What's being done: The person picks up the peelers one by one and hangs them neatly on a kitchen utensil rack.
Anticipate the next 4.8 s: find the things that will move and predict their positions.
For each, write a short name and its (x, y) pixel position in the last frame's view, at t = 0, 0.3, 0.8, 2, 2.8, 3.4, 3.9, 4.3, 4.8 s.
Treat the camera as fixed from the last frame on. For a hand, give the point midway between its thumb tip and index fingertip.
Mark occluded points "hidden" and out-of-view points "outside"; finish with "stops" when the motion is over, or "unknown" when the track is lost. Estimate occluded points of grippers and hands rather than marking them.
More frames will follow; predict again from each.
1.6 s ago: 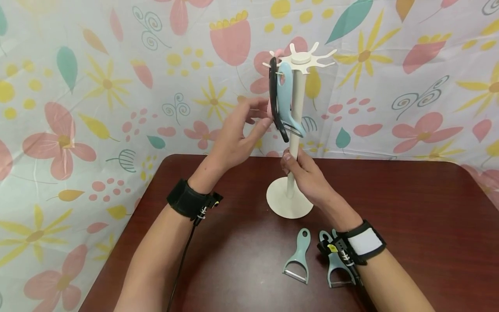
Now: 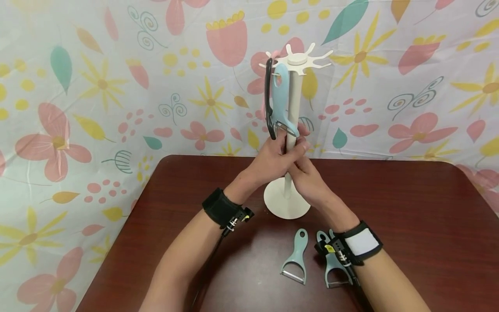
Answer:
right hand: (289, 158) (290, 155) (290, 153) (320, 191) (357, 240) (362, 251) (359, 254) (361, 256) (365, 253)

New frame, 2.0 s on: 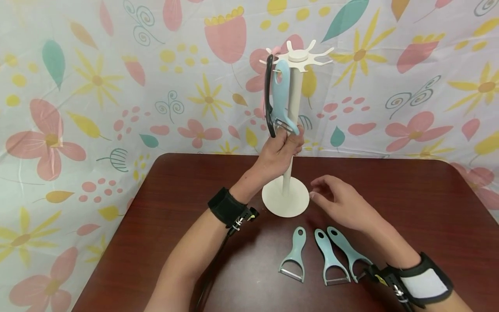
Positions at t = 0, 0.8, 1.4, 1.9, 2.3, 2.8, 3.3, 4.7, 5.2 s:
teal-blue peeler: (350, 253) (350, 253) (350, 253) (349, 250) (352, 251) (354, 248) (351, 229) (326, 169) (320, 136)
right hand: (318, 190) (355, 237) (360, 249) (357, 252) (359, 253) (363, 251) (360, 232) (338, 172) (334, 143)

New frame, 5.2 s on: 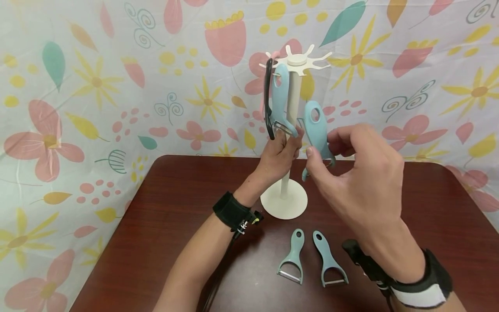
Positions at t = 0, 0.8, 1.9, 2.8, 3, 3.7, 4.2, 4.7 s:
teal-blue peeler: (318, 139) (309, 105) (302, 101) stops
right hand: (332, 146) (322, 112) (313, 108) (319, 116) (325, 122) (339, 152) (343, 184) (342, 206)

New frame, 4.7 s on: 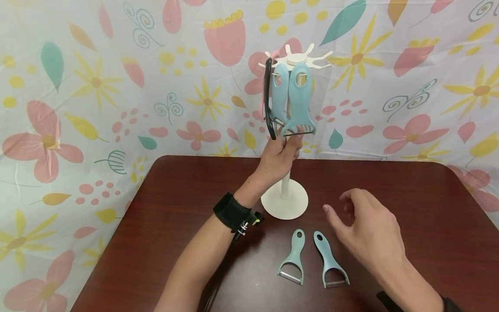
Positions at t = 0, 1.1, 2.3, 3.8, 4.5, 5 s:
light blue peeler: (328, 259) (328, 259) (328, 256) (332, 250) (335, 231) (335, 216)
right hand: (342, 207) (340, 247) (337, 257) (338, 248) (338, 228) (337, 213)

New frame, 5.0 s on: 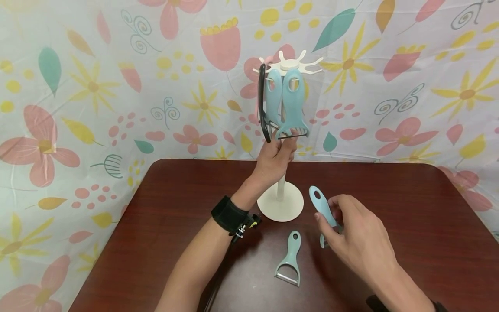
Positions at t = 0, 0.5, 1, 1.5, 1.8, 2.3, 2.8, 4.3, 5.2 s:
light blue peeler: (326, 214) (324, 203) (325, 193) (326, 184) (327, 177) (324, 165) (324, 152) (331, 111) (317, 100)
right hand: (331, 213) (328, 202) (330, 193) (333, 182) (334, 175) (333, 163) (333, 150) (340, 109) (327, 96)

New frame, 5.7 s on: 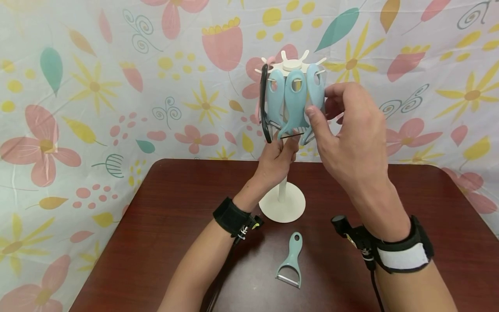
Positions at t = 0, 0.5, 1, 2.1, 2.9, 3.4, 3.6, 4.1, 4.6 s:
right hand: (325, 99) (325, 101) (333, 114) (340, 156) (332, 187) (324, 204) (321, 210) (315, 222) (312, 235)

